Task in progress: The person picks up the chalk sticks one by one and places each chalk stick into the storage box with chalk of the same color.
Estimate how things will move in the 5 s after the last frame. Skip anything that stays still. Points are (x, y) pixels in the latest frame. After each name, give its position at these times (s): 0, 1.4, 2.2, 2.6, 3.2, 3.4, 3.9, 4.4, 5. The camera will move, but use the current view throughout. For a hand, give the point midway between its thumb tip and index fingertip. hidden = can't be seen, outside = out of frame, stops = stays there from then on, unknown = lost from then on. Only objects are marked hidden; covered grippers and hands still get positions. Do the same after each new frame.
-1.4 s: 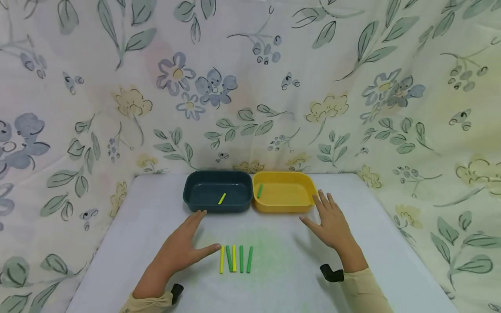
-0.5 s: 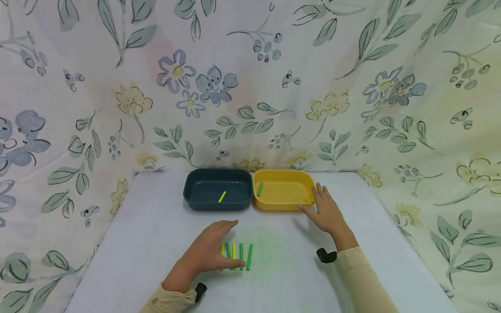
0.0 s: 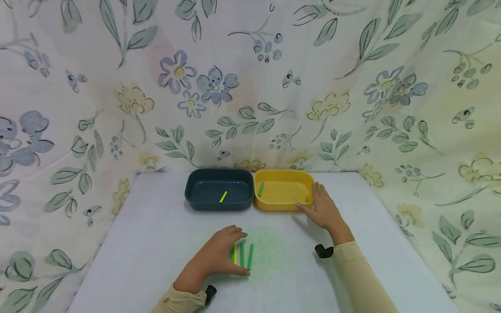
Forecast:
green chalk stick: (250, 256) (251, 256) (260, 242) (264, 231) (268, 217) (269, 211) (272, 200) (273, 192) (267, 193)
left hand: (247, 255) (253, 259) (261, 245) (265, 233) (269, 219) (270, 213) (273, 201) (273, 191) (269, 198)

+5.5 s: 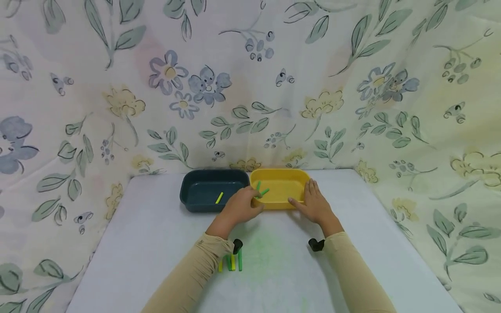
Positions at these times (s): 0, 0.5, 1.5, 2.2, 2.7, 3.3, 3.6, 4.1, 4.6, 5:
green chalk stick: (240, 258) (240, 258) (240, 258) (240, 255) (244, 248) (248, 235) (251, 230) (255, 221) (258, 215) (261, 209)
left hand: (262, 204) (258, 219) (244, 248) (241, 259) (246, 251) (249, 237) (252, 231) (255, 223) (259, 217) (263, 211)

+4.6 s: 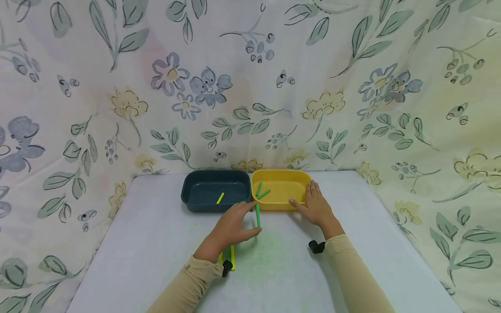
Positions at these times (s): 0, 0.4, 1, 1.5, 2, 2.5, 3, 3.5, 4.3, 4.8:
green chalk stick: (258, 216) (261, 209) (266, 202) (266, 200) stops
left hand: (259, 218) (263, 212) (267, 204) (267, 200) (268, 195) (269, 191) (266, 197) (257, 203) (237, 222) (229, 239)

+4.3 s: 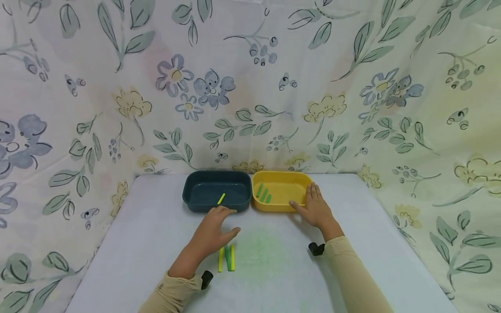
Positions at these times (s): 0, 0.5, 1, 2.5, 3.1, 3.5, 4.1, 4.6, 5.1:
green chalk stick: (228, 257) (228, 257) (228, 257) (230, 249) (241, 234) (247, 224) (255, 216) (260, 211) (265, 205)
left hand: (238, 223) (230, 240) (230, 254) (231, 257) (241, 240) (248, 230) (256, 220) (261, 215) (267, 207)

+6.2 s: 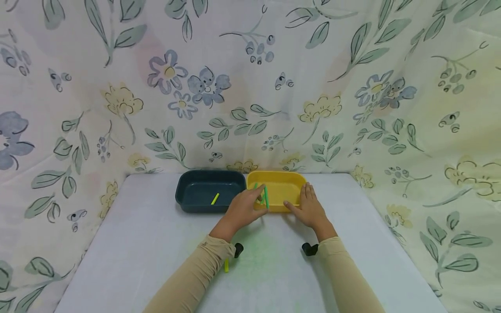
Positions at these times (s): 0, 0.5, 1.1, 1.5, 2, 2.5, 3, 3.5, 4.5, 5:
left hand: (267, 198) (270, 194) (273, 192) (273, 200) (266, 203) (251, 203) (238, 203) (228, 201) (205, 193) (202, 192)

